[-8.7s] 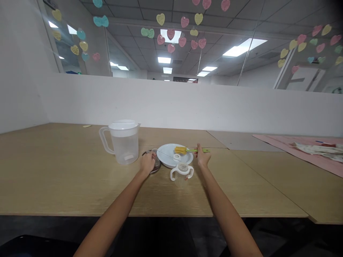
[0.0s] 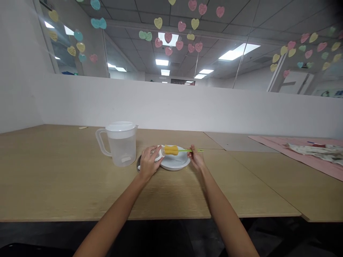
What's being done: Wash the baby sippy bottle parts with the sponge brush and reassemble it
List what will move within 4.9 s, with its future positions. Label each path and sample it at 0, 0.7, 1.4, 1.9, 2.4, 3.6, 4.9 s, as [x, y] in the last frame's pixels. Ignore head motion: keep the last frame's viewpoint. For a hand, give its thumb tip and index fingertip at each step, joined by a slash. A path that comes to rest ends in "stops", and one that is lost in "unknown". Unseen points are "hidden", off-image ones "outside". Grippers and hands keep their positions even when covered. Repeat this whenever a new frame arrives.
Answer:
yellow sponge brush with green handle: [181, 151] [177, 151] [187, 142] [200, 146] [202, 162] [178, 172] hidden
clear sippy bottle with white handles: [155, 155] [162, 155] [161, 147] [155, 147] [162, 153] [157, 151] [184, 179]
left hand: [162, 156]/[162, 147] [164, 157]/[172, 150] [163, 152]/[172, 147] [159, 148]/[148, 138] [165, 155]/[157, 144] [161, 151]/[154, 143] [185, 185]/[183, 165]
right hand: [191, 144]/[189, 150] [184, 145]/[182, 150] [194, 136]/[193, 143] [213, 145]/[209, 150] [209, 155]/[207, 162] [187, 173]/[186, 186] unknown

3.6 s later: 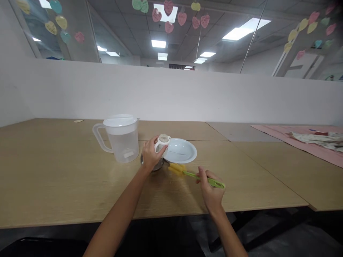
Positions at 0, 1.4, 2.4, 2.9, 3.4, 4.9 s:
yellow sponge brush with green handle: [193, 175] hidden [220, 159] stops
clear sippy bottle with white handles: [161, 146] [192, 175] [187, 175] stops
thin wire straw brush: [181, 153] [181, 153] [172, 151] [183, 122] [186, 124] [172, 141]
clear straw with disc and white weight: [145, 160] [145, 160] [148, 150] [149, 133] [168, 146] [168, 148]
left hand: [165, 145]/[158, 137] [194, 181]/[191, 161] [152, 150]/[149, 156] [149, 137]/[150, 133] [170, 146]/[172, 144] [169, 147]/[172, 147]

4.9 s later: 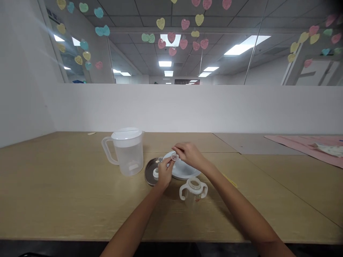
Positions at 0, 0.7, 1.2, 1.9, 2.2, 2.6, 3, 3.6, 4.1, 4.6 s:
thin wire straw brush: [176, 154] [175, 154] [178, 150] [174, 149] [197, 131] [187, 149] [182, 163] [179, 168] stops
clear straw with disc and white weight: [173, 161] [173, 162] [175, 161] [177, 158] [173, 156] [176, 158] [178, 158] [182, 156] [185, 166] [185, 154]
white screw collar with clear spout: [156, 173] [156, 173] [156, 173] [156, 173] [156, 173] [156, 173] [156, 173] [156, 173] [156, 173] [158, 162]
left hand: [175, 159]/[177, 160] [174, 161]/[176, 165] [176, 162]/[178, 165] [177, 160]/[180, 160] [175, 159]/[178, 159] [177, 161]/[179, 160] [177, 162]/[179, 159] [177, 164]/[179, 163] [178, 164]/[181, 166] [161, 159]/[165, 158]
right hand: [173, 149]/[176, 156] [170, 149]/[174, 157] [173, 144]/[176, 153] [178, 142]/[176, 150] [218, 124]/[210, 123] [193, 138]/[192, 141] [182, 159]/[179, 156] [184, 160]/[183, 161] [186, 173]/[187, 172] [179, 148]/[180, 152]

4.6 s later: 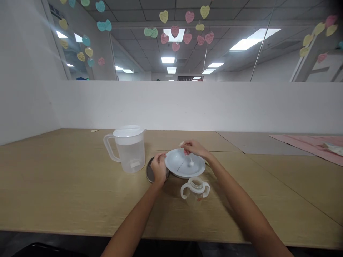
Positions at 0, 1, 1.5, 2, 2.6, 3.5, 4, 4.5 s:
clear straw with disc and white weight: [187, 152] [193, 164] [193, 166] [192, 181] [195, 184] stops
white screw collar with clear spout: [160, 160] [161, 159] [160, 159] [162, 158] [167, 160] [172, 152] [173, 153] [174, 155]
left hand: [162, 157]/[166, 156] [161, 164]/[164, 157] [156, 159]/[157, 153] [159, 156]/[156, 153] [166, 158]/[162, 152] [172, 153]/[172, 152] [172, 153]/[172, 147] [175, 158]/[174, 150]
right hand: [181, 146]/[182, 151] [185, 163]/[185, 166] [196, 174]/[193, 170] [194, 172]/[184, 169] [172, 163]/[168, 159] [176, 146]/[176, 150] [173, 155]/[174, 151] [175, 152]/[175, 153]

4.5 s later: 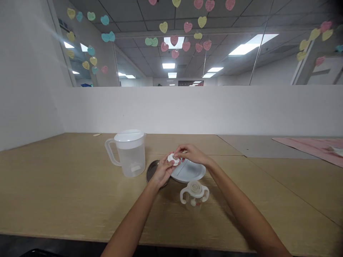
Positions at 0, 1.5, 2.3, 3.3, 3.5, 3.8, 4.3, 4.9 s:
white screw collar with clear spout: [173, 159] [173, 159] [172, 157] [197, 165] [191, 179] [193, 176] [192, 180] [193, 180]
left hand: [175, 162]/[174, 154] [176, 165]/[168, 156] [174, 161]/[172, 154] [203, 203]/[201, 176] [203, 196]/[201, 180] [199, 194]/[196, 177] [200, 194]/[194, 171] [199, 195]/[195, 175]
right hand: [174, 156]/[175, 157] [176, 155]/[175, 157] [173, 155]/[171, 153] [193, 157]/[189, 154] [190, 178]/[186, 178] [194, 173]/[192, 175] [196, 175]/[191, 176] [201, 172]/[188, 177]

